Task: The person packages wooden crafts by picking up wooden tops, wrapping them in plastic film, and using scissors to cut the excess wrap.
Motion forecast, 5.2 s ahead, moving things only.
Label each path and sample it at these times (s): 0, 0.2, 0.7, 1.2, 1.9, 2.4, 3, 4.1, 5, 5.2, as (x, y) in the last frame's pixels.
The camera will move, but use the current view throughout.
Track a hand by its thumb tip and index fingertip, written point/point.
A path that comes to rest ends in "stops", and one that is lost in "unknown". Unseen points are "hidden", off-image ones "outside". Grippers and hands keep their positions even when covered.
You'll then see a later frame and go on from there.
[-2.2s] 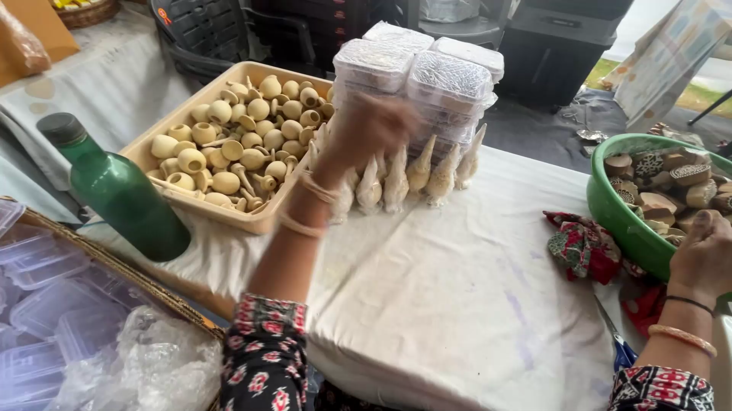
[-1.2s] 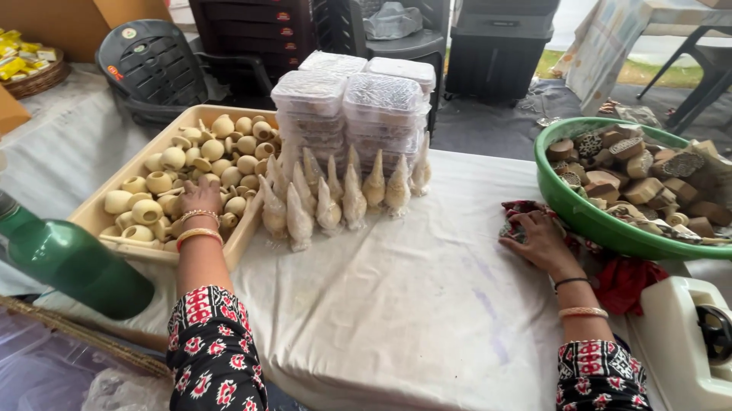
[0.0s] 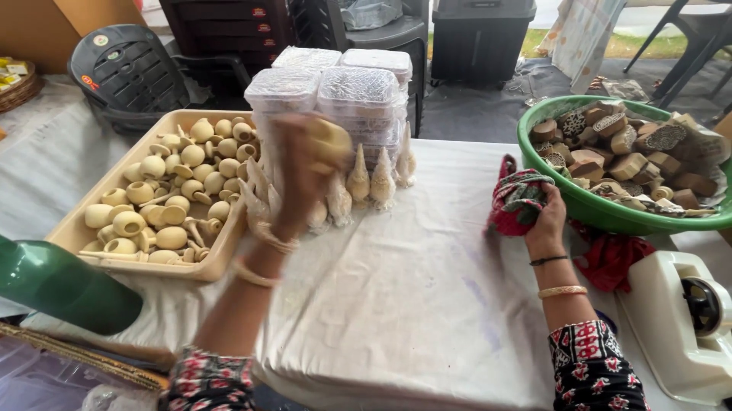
red and green floral cloth: (516, 200) (505, 199) (473, 195) (474, 198) (486, 210) (484, 209) (515, 210) (520, 226) (509, 272) (510, 270)
goblet-shaped wooden base: (327, 144) (449, 206) (456, 217) (462, 223) (465, 229) (462, 216) (463, 211) (454, 218) (462, 225) (465, 221)
left hand: (352, 158)/(318, 121) (462, 220)/(455, 183) (474, 228)/(455, 199) (474, 230)/(458, 205) (471, 233)/(466, 209) (472, 226)/(462, 201) (474, 223)/(463, 195) (474, 229)/(463, 205) (471, 238)/(470, 208) (474, 231)/(470, 203)
right hand: (546, 182)/(536, 174) (538, 183)/(532, 176) (462, 211)/(471, 206) (467, 219)/(470, 215) (467, 227)/(477, 235) (482, 203)/(471, 209) (582, 191)/(578, 190) (468, 218)/(475, 210) (474, 231)/(471, 230) (477, 223)/(472, 218)

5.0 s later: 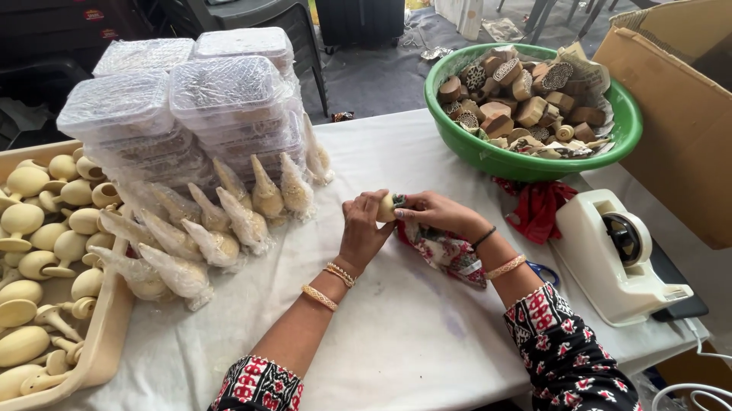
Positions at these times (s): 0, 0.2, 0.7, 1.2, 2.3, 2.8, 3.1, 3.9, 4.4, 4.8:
red and green floral cloth: (440, 244) (441, 242) (444, 228) (425, 216) (468, 201) (451, 195) (451, 195) (451, 195) (451, 199) (434, 196)
goblet-shaped wooden base: (385, 208) (388, 203) (377, 197) (393, 199) (382, 199) (368, 211) stops
pointed wooden top: hidden hidden hidden hidden hidden hidden hidden hidden outside (387, 189)
left hand: (397, 220)/(388, 191) (399, 213)/(387, 186) (382, 203)/(381, 184) (404, 212)/(390, 180) (393, 213)/(376, 169) (332, 188)/(328, 174) outside (54, 283)/(38, 275) (12, 203)/outside (396, 194)/(388, 176)
right hand: (397, 214)/(395, 212) (398, 204)/(393, 199) (368, 213)/(361, 189) (402, 189)/(389, 194) (411, 180)/(416, 171) (403, 194)/(406, 173) (407, 193)/(408, 175) (405, 188)/(409, 178) (414, 178)/(416, 175) (441, 150)/(445, 153)

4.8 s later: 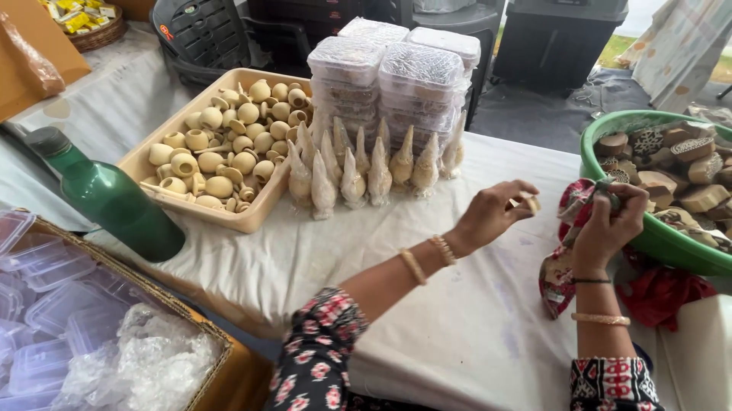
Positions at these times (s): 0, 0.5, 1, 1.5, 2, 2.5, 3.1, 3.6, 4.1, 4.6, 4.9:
red and green floral cloth: (572, 234) (539, 230) (551, 258) (551, 233) (570, 265) (598, 260) stops
pointed wooden top: (530, 203) (528, 196) (526, 190) (525, 183) (504, 164) (537, 192) (522, 182) (521, 191) stops
left hand: (536, 212)/(537, 192) (545, 209)/(541, 207) (560, 239)/(545, 224) (520, 174)/(528, 169) (503, 156)/(506, 143) (530, 203)/(528, 187) (525, 204)/(520, 194) (520, 210)/(514, 199) (520, 213)/(512, 202) (520, 209)/(514, 203) (512, 205)/(515, 195)
right hand: (604, 194)/(607, 197) (557, 194)/(548, 213) (559, 197)/(544, 195) (598, 189)/(573, 179) (606, 194)/(616, 188) (548, 196)/(570, 181) (507, 217)/(521, 193) (499, 230)/(513, 202) (501, 229)/(511, 205) (526, 205)/(520, 202) (539, 203)/(525, 206)

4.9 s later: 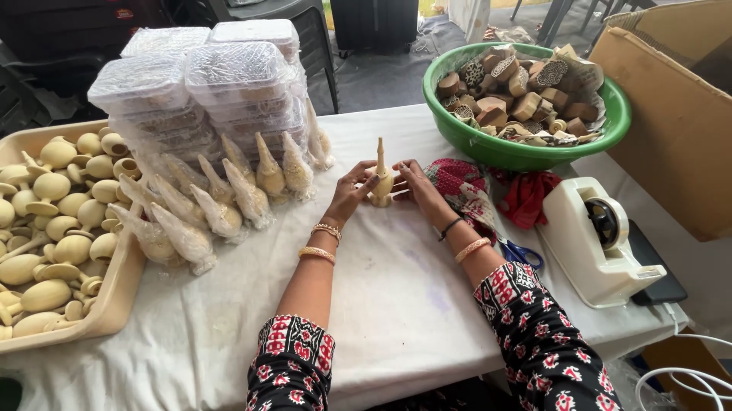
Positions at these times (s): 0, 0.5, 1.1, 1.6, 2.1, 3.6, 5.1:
clear plastic film sheet: hidden hidden hidden hidden hidden (538, 329) (417, 203)
left hand: (380, 175)/(381, 165) (361, 164)/(378, 166) (379, 163)/(387, 165) (376, 165)/(386, 171) (373, 165)/(384, 173) (398, 165)/(394, 176) (377, 140)/(389, 141)
right hand: (401, 164)/(393, 171) (392, 219)/(393, 203) (580, 393)/(587, 394) (577, 393)/(599, 372) (609, 383)/(638, 388) (579, 311)/(562, 281) (436, 175)/(443, 178)

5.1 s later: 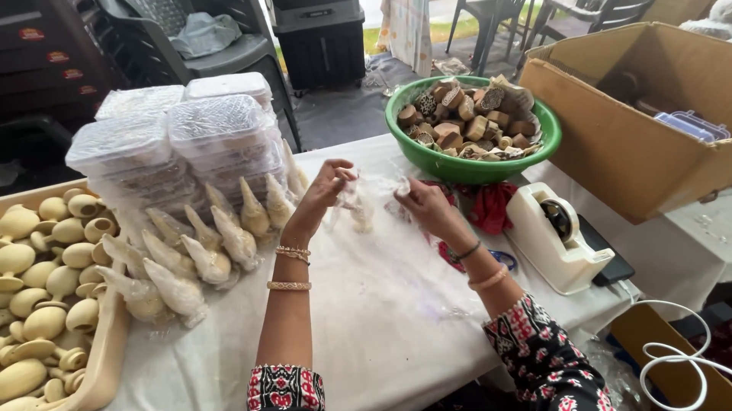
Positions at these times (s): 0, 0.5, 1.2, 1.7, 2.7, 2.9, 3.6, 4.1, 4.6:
clear plastic film sheet: (383, 223) (374, 239) (382, 238) (354, 206) (346, 218) (352, 207) (345, 232) (348, 234) (345, 220)
left hand: (339, 170)/(350, 170) (351, 197)/(351, 193) (366, 207)/(367, 196) (323, 182)/(324, 173) (321, 169)/(319, 164) (317, 176)/(314, 165) (320, 178)/(319, 170) (319, 176)/(320, 167) (304, 179)/(305, 170)
right hand: (396, 195)/(403, 198) (490, 327)/(488, 324) (405, 221)/(409, 164) (379, 154)/(375, 152) (348, 197)/(338, 157) (387, 147)/(380, 141) (566, 367)/(563, 358) (459, 281)/(454, 274) (397, 215)/(393, 212)

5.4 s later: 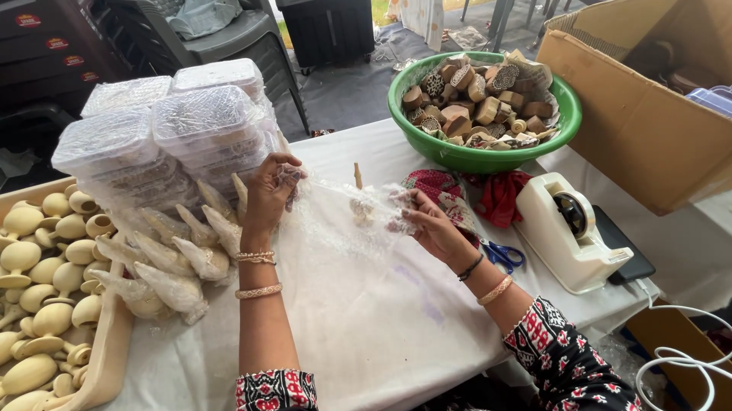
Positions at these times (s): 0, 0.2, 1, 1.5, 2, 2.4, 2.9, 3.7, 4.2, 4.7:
clear plastic film sheet: (350, 223) (350, 222) (345, 224) (357, 227) (369, 236) (383, 275) (376, 278) (375, 275) (375, 274) (375, 265)
left hand: (300, 171)/(299, 164) (297, 169)/(297, 161) (301, 169)/(298, 156) (287, 167)/(287, 157) (280, 160)/(287, 154) (414, 240)/(408, 237) (395, 273)/(396, 238) (400, 274)/(404, 240) (400, 275)/(407, 241) (371, 225)/(359, 199)
right hand: (404, 214)/(398, 197) (409, 209)/(401, 188) (393, 226)/(382, 218) (410, 210)/(411, 204) (411, 203)/(410, 201) (400, 219)/(401, 209) (401, 224)/(403, 212) (400, 214)/(406, 213) (398, 226)/(405, 213) (400, 217)/(395, 219)

